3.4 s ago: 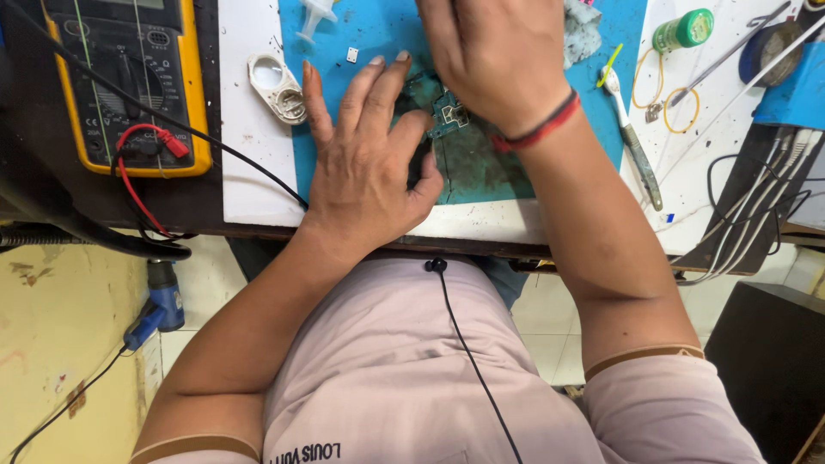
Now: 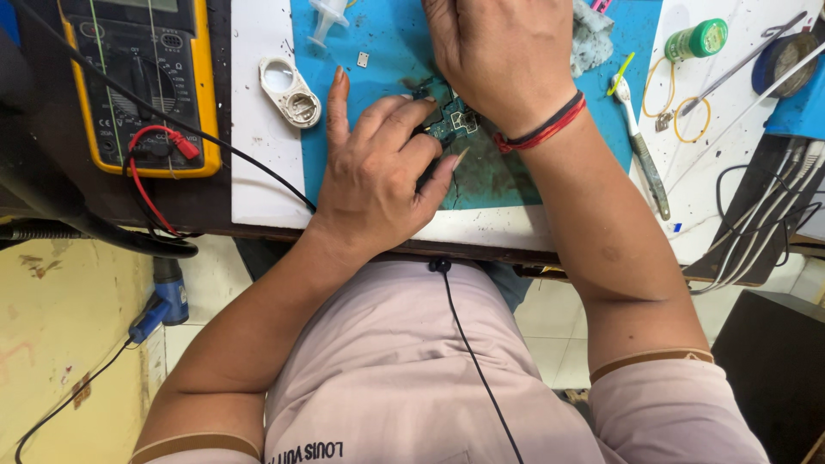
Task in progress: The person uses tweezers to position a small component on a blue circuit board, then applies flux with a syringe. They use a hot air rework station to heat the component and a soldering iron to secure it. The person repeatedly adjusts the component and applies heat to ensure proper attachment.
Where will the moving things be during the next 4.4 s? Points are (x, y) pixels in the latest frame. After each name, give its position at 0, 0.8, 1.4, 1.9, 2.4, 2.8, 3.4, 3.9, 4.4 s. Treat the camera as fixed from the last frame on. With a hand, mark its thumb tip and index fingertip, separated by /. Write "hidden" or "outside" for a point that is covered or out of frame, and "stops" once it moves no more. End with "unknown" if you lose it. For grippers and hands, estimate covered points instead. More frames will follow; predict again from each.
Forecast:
metal tweezers: hidden hidden hidden hidden (548, 169) (530, 182) (528, 177) (531, 177) (536, 178)
left hand: (454, 162)/(430, 151) (452, 163)/(434, 146) (453, 162)/(434, 145) (452, 163)/(437, 143) (447, 172)/(433, 103) (407, 174)/(398, 122) unknown

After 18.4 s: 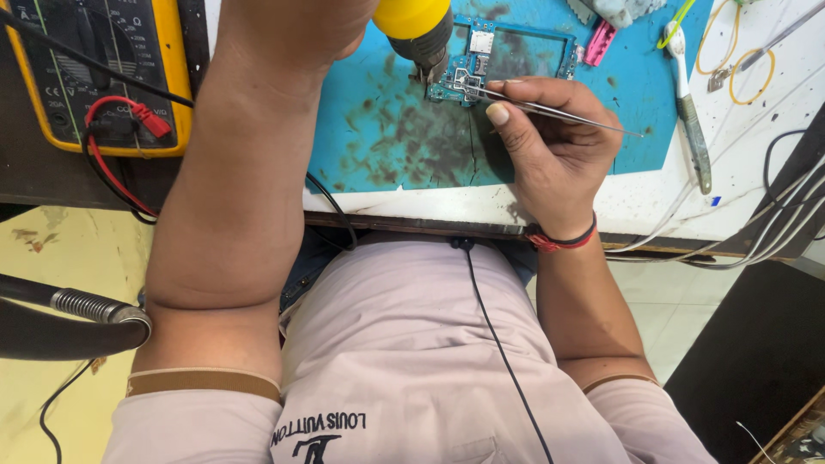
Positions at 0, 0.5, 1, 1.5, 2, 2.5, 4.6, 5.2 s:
metal tweezers: (548, 111) (543, 108) (553, 109) (551, 91) (534, 98) (533, 99) (546, 106) (525, 116)
yellow and black hot air gun: hidden hidden (414, 17) (361, 9) hidden hidden hidden hidden
clear plastic flux syringe: hidden hidden hidden hidden hidden hidden outside (365, 26)
right hand: (498, 107)/(513, 90) (494, 106)/(510, 89) (502, 103)/(517, 86) (503, 83)/(521, 60) (490, 95)/(506, 70) (489, 99)/(506, 73) (517, 100)/(542, 74) (484, 111)/(510, 89)

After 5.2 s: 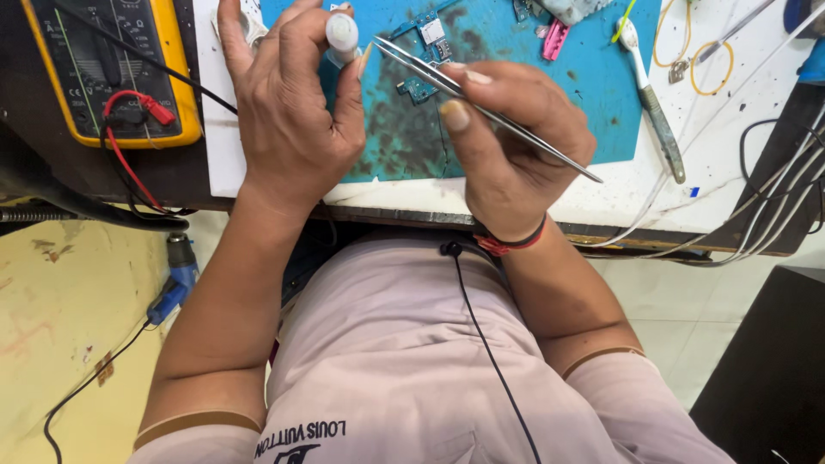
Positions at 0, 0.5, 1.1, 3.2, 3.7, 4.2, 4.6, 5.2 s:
metal tweezers: (487, 110) (467, 103) (467, 108) (497, 91) (498, 128) stops
clear plastic flux syringe: (340, 37) (349, 40) (352, 41) (290, 46) hidden hidden hidden hidden
left hand: (354, 58)/(335, 26) (360, 56)/(348, 18) (360, 54)/(349, 20) (317, 37)/(294, 32) (377, 113)/(372, 75) (398, 124)/(385, 91) stops
right hand: (450, 108)/(470, 84) (429, 95)/(445, 74) (429, 94)/(449, 80) (472, 97)/(489, 74) (464, 115)/(474, 103) stops

